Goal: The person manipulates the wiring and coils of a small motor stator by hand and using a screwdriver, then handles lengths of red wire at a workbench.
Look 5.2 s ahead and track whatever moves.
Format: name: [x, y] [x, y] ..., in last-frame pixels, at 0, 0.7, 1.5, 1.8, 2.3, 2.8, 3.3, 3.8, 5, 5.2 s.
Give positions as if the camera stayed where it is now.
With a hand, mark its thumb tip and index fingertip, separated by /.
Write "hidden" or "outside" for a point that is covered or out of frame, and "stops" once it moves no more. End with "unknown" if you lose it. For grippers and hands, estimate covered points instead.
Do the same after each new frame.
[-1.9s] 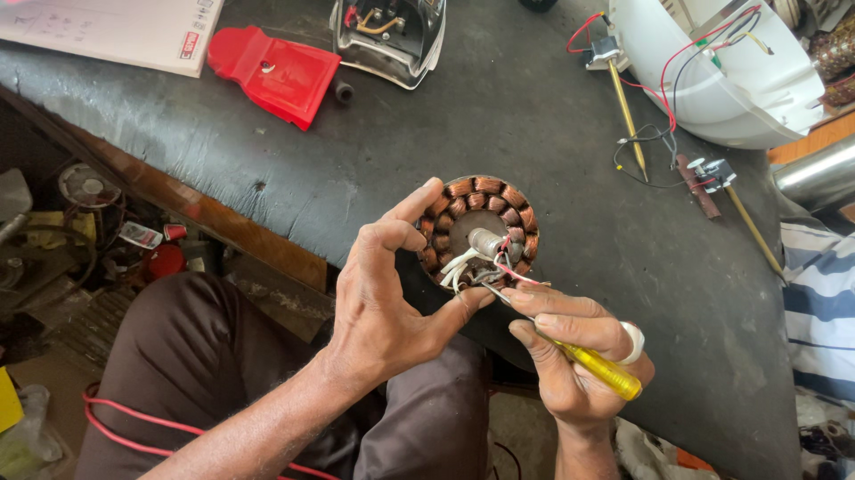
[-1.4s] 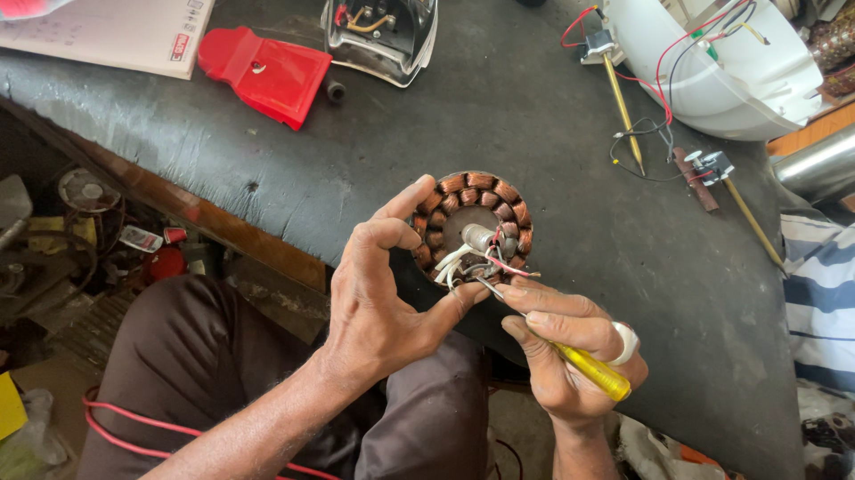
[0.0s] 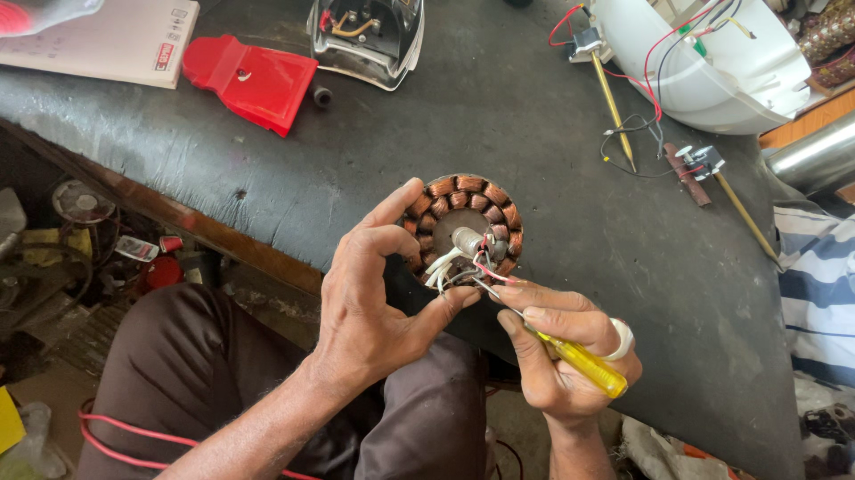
yellow-handled screwdriver: [552, 340] [543, 347] [554, 332] [549, 342] [542, 349] [535, 360] stops
left hand: [468, 293]/[410, 250] [467, 290]/[398, 236] [469, 293]/[391, 235] [465, 295]/[390, 235] [465, 294]/[393, 243] [467, 298]/[398, 249] stops
right hand: [510, 309]/[537, 312] [504, 307]/[528, 312] [511, 310]/[542, 307] [512, 310]/[533, 311] [511, 310]/[527, 320] [501, 314]/[521, 325] [501, 315]/[513, 331] [504, 316]/[522, 326] stops

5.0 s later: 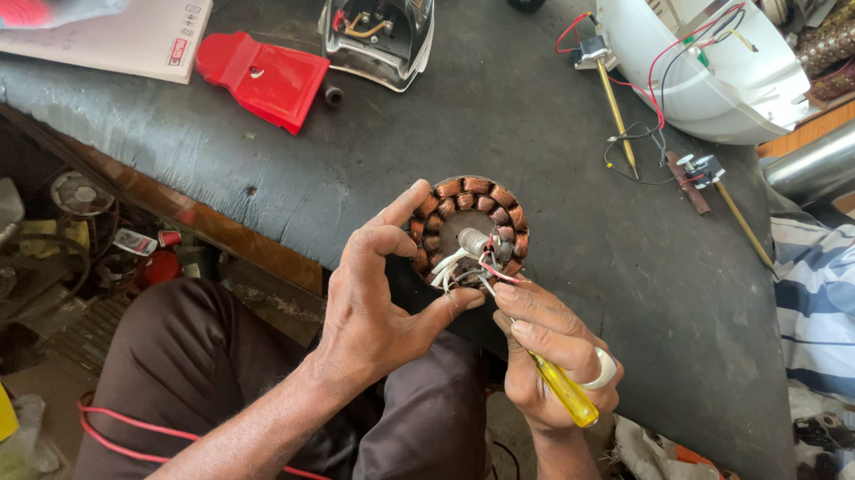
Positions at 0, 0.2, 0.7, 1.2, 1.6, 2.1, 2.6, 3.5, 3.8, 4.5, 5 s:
copper-wound motor stator: [468, 236] [467, 236] [467, 236] [468, 235] [465, 232] [469, 234] [473, 229] [489, 226] stops
yellow-handled screwdriver: [538, 357] [538, 358] [537, 356] [541, 354] [545, 353] [554, 360] [622, 287] [559, 213] stops
red twin wire leads: [174, 440] [174, 440] [174, 440] [174, 440] [174, 440] [174, 440] [174, 440] [258, 471] [282, 458] outside outside
left hand: [473, 297]/[409, 245] [472, 297]/[409, 245] [472, 296]/[408, 243] [467, 295]/[427, 253] [459, 296]/[467, 256] [455, 299]/[469, 270] [461, 281]/[461, 268] outside [300, 413]/[301, 459] [266, 473]/[284, 443] outside/[275, 422]
right hand: [501, 310]/[527, 322] [503, 311]/[525, 322] [513, 312]/[522, 326] [509, 308]/[524, 322] [510, 309]/[524, 319] [513, 309]/[526, 321] [579, 261]/[611, 256] [352, 428]/[356, 398] [325, 451]/[324, 429] [261, 471]/[264, 369] outside/[276, 473]

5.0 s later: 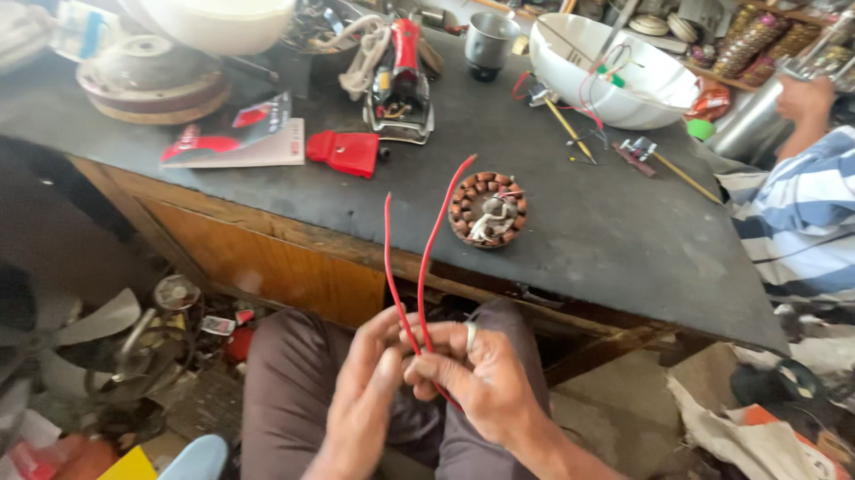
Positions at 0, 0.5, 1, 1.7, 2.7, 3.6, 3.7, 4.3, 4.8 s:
red twin wire leads: [421, 353] [499, 393] [495, 371] [496, 341] [498, 348] stops
left hand: [399, 361]/[402, 319] [388, 300]/[403, 279] [391, 269]/[400, 253] [406, 242]/[412, 227] stops
right hand: [422, 359]/[408, 344] [687, 312]/[689, 280] [632, 246]/[624, 233] [589, 245]/[580, 239] stops

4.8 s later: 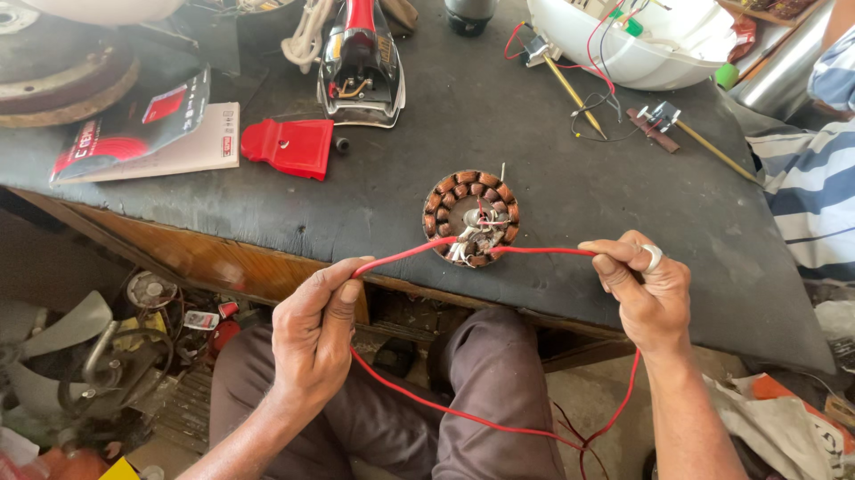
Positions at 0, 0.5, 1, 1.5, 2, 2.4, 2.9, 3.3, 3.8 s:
red twin wire leads: [481, 421] [485, 422] [487, 426] [487, 429] [467, 469] outside [374, 459] [521, 426] [521, 426]
left hand: [354, 283]/[364, 259] [352, 282]/[361, 260] [353, 281]/[360, 259] [338, 302]/[347, 277] [386, 443]/[404, 413] outside [147, 409]/[168, 414] [156, 347]/[115, 334] [429, 249]/[520, 195]
right hand: [594, 258]/[587, 245] [592, 257]/[585, 244] [594, 258]/[586, 246] [604, 262]/[598, 249] [530, 461]/[519, 435] outside outside/[373, 456] [488, 302]/[491, 279] [512, 274]/[526, 240]

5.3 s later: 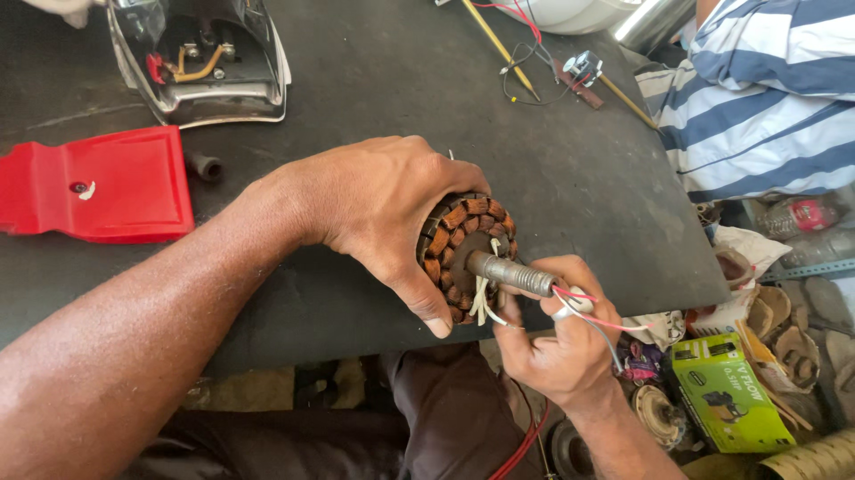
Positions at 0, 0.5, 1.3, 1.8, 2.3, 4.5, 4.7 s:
copper-wound motor stator: [466, 256] [463, 254] [469, 254] [467, 252] [463, 286] outside outside
yellow-handled screwdriver: [491, 203] [491, 203] [491, 203] [491, 203] [491, 203] [539, 251] [670, 228]
red twin wire leads: [521, 451] [521, 451] [521, 451] [521, 451] hidden hidden [295, 464]
left hand: [429, 330]/[477, 211] [425, 328]/[465, 213] [418, 331]/[468, 202] [413, 332]/[468, 195] [386, 297]/[433, 200] unknown
right hand: [507, 296]/[519, 284] [500, 302]/[511, 292] [517, 305]/[530, 285] [496, 298]/[510, 289] [446, 449]/[450, 440] [527, 244]/[530, 221] [633, 219]/[659, 164]

